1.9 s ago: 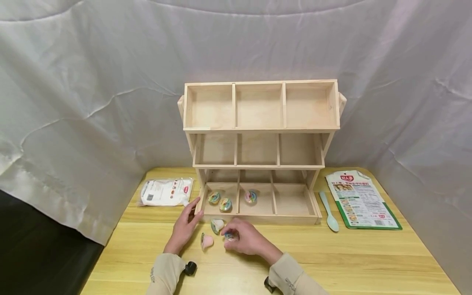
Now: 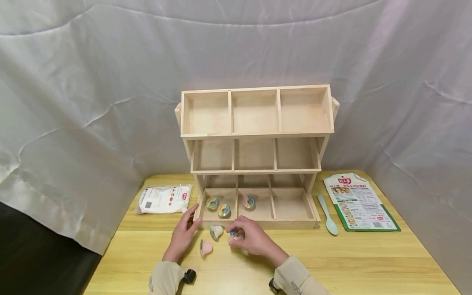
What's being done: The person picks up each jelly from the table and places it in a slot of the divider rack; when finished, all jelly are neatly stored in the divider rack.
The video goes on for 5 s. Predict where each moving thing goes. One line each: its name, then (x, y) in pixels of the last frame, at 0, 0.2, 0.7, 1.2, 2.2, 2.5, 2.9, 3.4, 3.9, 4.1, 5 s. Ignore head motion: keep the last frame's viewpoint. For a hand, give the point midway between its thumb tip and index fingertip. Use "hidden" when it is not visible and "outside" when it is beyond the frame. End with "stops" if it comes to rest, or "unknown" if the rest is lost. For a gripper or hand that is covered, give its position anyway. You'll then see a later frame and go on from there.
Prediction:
pink jelly cup: (235, 234) (235, 234) (236, 234) (244, 222) (259, 210) stops
right hand: (230, 238) (230, 238) (230, 236) (239, 223) (255, 211) stops

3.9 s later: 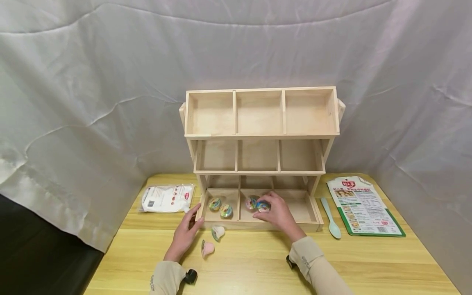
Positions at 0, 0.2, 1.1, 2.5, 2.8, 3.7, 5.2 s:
right hand: (256, 210) (257, 211) (257, 213) (258, 213) (258, 213) (257, 213) (215, 235)

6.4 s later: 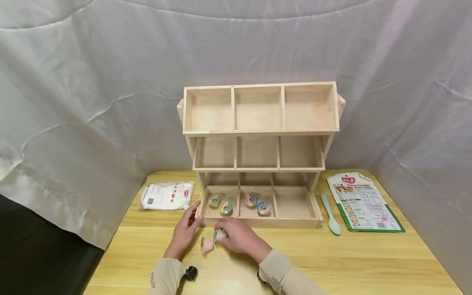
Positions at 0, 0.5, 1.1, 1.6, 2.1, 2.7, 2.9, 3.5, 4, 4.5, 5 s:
white jelly cup: (220, 235) (225, 225) (231, 214) (236, 210) (251, 202) (268, 195) (272, 195) (280, 194) (283, 196) stops
right hand: (218, 236) (224, 225) (228, 215) (234, 208) (248, 202) (265, 193) (269, 193) (278, 193) (280, 194) (284, 195) (283, 197)

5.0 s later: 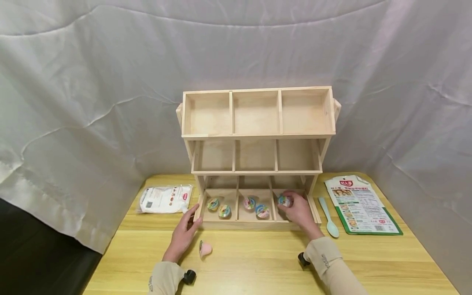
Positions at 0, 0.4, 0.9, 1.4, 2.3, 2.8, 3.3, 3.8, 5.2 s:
right hand: (282, 200) (281, 202) (280, 203) (281, 203) (281, 203) (281, 204) (276, 198) (254, 205) (200, 250)

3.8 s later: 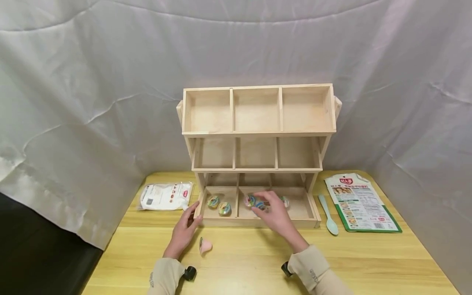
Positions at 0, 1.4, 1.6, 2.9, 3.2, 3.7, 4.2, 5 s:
pink jelly cup: (206, 245) (206, 244) (207, 243) (240, 212) (243, 210) (251, 206) (264, 204) (274, 200)
right hand: (254, 202) (201, 247) (203, 245) (238, 212) (240, 211) (248, 206) (262, 203) (273, 198)

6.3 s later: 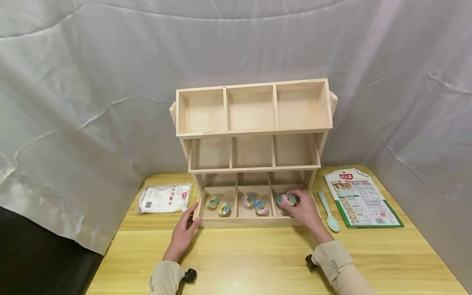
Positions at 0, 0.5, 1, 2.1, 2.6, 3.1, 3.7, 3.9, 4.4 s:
pink jelly cup: (290, 200) (294, 203) stops

